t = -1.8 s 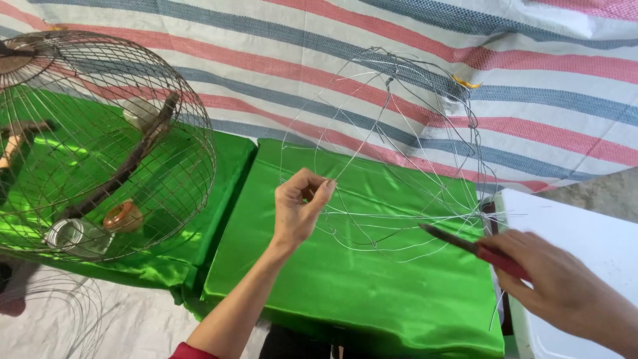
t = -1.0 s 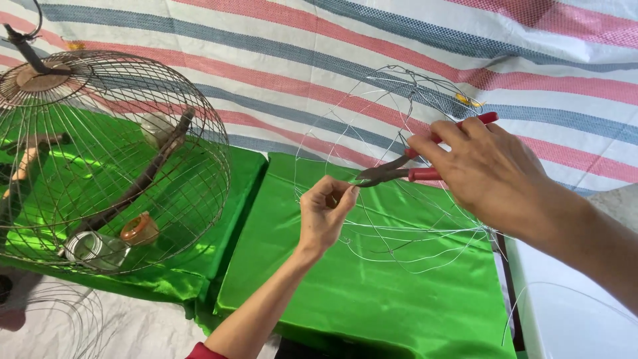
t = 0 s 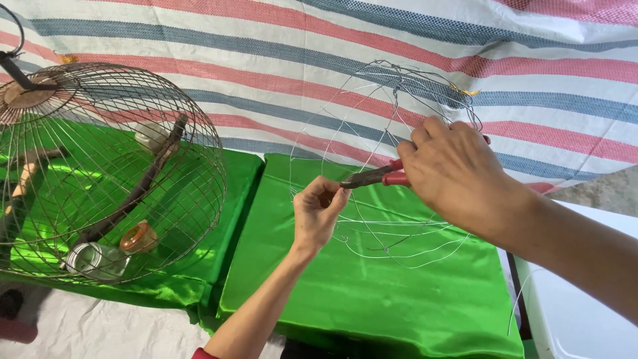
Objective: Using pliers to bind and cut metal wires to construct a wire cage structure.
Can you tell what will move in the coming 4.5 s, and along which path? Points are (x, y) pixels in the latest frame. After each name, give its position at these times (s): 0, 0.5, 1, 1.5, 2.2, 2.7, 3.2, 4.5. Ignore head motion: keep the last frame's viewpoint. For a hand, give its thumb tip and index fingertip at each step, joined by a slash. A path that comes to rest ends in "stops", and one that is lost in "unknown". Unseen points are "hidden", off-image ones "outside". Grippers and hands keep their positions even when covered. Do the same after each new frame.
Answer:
red-handled cutting pliers: (394, 173) (381, 174) (374, 177) (372, 178) (419, 225) (390, 248) (391, 249) (384, 244)
unfinished silver wire cage frame: (389, 165) (391, 166) (390, 167) (393, 167) (396, 171) (406, 169) stops
left hand: (347, 192)/(343, 199) (347, 196)/(345, 200) (343, 194)/(341, 198) (342, 199)/(342, 204) (341, 197)/(337, 206) (339, 189)/(340, 206) (336, 188)/(343, 201) (332, 186)/(337, 200)
right hand: (411, 169)/(422, 164) (400, 161)/(412, 174) (395, 163)/(405, 181) (384, 183)/(398, 186) (425, 238)/(437, 251) (386, 246)/(370, 267) (383, 246)/(370, 268) (377, 240)/(371, 268)

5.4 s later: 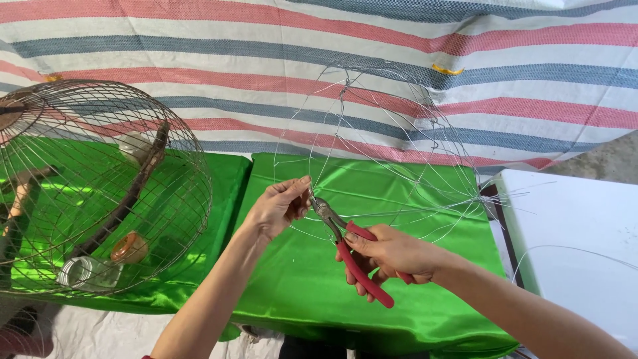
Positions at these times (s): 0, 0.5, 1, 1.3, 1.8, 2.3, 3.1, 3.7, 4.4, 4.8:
red-handled cutting pliers: (352, 240) (353, 239) (357, 243) (354, 241) (356, 244) (357, 246) (397, 280) (408, 259) (355, 202) (349, 203)
left hand: (309, 182)/(304, 194) (310, 184)/(306, 195) (311, 187)/(306, 190) (310, 187)/(309, 189) (313, 210)/(312, 205) (313, 210)/(309, 204) (313, 207)/(313, 217) (315, 200)/(320, 204) (315, 204)/(325, 209) (314, 203)/(324, 214)
right hand: (345, 242)/(342, 264) (347, 240)/(345, 262) (352, 244)/(344, 263) (348, 240)/(341, 260) (351, 243)/(344, 264) (350, 241)/(343, 265) (399, 287)/(385, 300) (418, 274)/(405, 269) (360, 213)/(367, 226) (354, 215)/(360, 222)

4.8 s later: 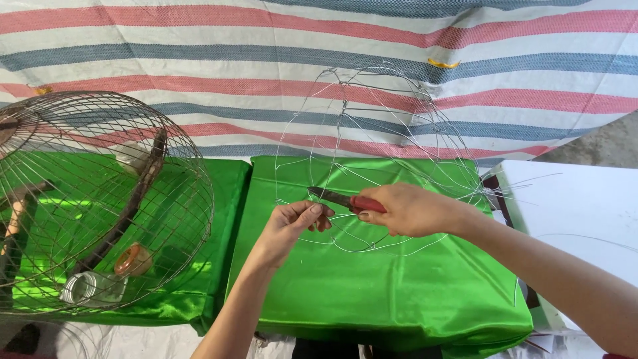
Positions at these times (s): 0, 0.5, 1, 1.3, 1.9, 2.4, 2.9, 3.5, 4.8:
red-handled cutting pliers: (355, 203) (358, 208) (360, 209) (359, 214) (354, 210) (357, 218) (358, 215) (360, 217) (418, 251)
left hand: (320, 205)/(330, 215) (323, 212)/(332, 221) (322, 211)/(333, 222) (321, 210)/(330, 223) (320, 209)/(329, 225) (326, 219)/(334, 222) (327, 215)/(334, 220) (327, 211)/(335, 216) (313, 208)/(301, 183)
right hand: (361, 216)/(367, 222) (365, 223)/(367, 219) (358, 218)/(374, 227) (357, 225)/(368, 239) (358, 222)/(363, 229) (353, 225)/(365, 240) (360, 224)/(361, 237) (361, 227)/(362, 243) (418, 262)/(428, 269)

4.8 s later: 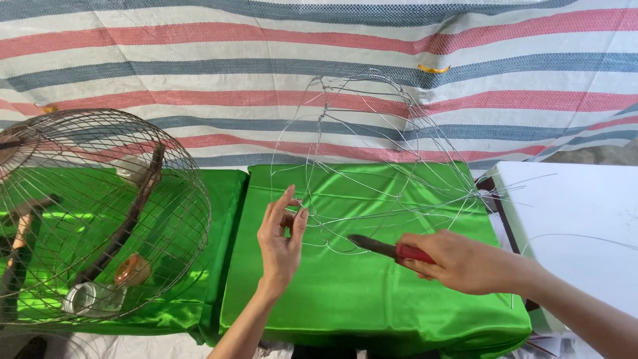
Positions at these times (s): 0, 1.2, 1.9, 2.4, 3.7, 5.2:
red-handled cutting pliers: (401, 253) (451, 261) (446, 262) stops
unfinished silver wire cage frame: (370, 166) (365, 168) (358, 165) stops
left hand: (302, 214)/(290, 190) (304, 208)/(291, 182) (311, 208)/(297, 184) (310, 208)/(296, 186) (313, 208)/(298, 187) (301, 202)/(302, 204)
right hand: (404, 264)/(414, 272) (426, 256)/(421, 237) (324, 227)/(308, 184) (315, 213)/(296, 177) (313, 214)/(294, 184) (308, 223)/(301, 200)

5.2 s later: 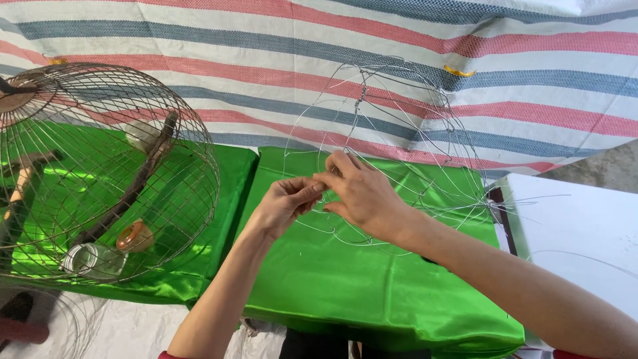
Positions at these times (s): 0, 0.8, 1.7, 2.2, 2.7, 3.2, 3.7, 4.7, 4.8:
red-handled cutting pliers: (444, 265) (444, 265) (444, 265) (444, 265) (444, 265) (444, 265) (491, 266) (556, 218) (555, 217)
unfinished silver wire cage frame: (384, 158) (383, 157) (385, 161) (388, 162) (391, 160) (400, 160) (411, 157) (397, 158) (397, 157)
left hand: (321, 188)/(321, 191) (321, 185)/(320, 190) (327, 191)/(325, 200) (325, 185)/(322, 187) (330, 192)/(331, 187) (323, 194)/(328, 189) (327, 177)/(330, 181) (322, 185)/(323, 185) (321, 184)/(321, 183)
right hand: (327, 210)/(323, 186) (326, 196)/(325, 187) (329, 198)/(329, 192) (332, 192)/(329, 187) (335, 199)/(317, 165) (519, 248)/(522, 235) (458, 277)/(458, 254) (486, 212)/(488, 215) (487, 210)/(486, 214)

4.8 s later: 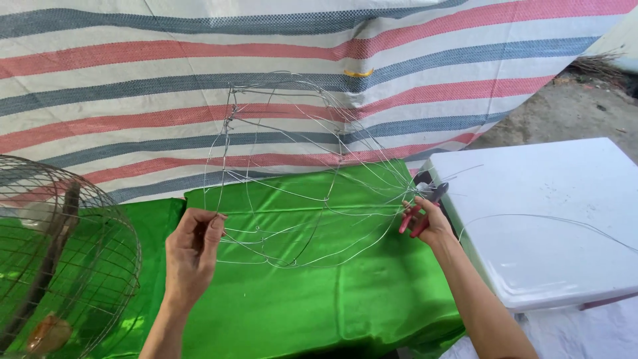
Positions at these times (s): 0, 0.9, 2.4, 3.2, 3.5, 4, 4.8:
red-handled cutting pliers: (423, 209) (488, 168) (357, 225) (353, 231) (343, 216) (340, 203) (340, 201)
unfinished silver wire cage frame: (307, 174) (352, 158) (337, 162) (344, 159) (342, 158) stops
left hand: (219, 226)/(221, 225) (295, 212)/(295, 213) (308, 226)/(293, 206) (309, 228)/(304, 214) stops
right hand: (413, 198)/(415, 201) (478, 168)/(471, 165) (362, 243)/(363, 216) (375, 248)/(365, 212) (351, 222)/(347, 180) (343, 211)/(347, 172) (352, 209)/(348, 172)

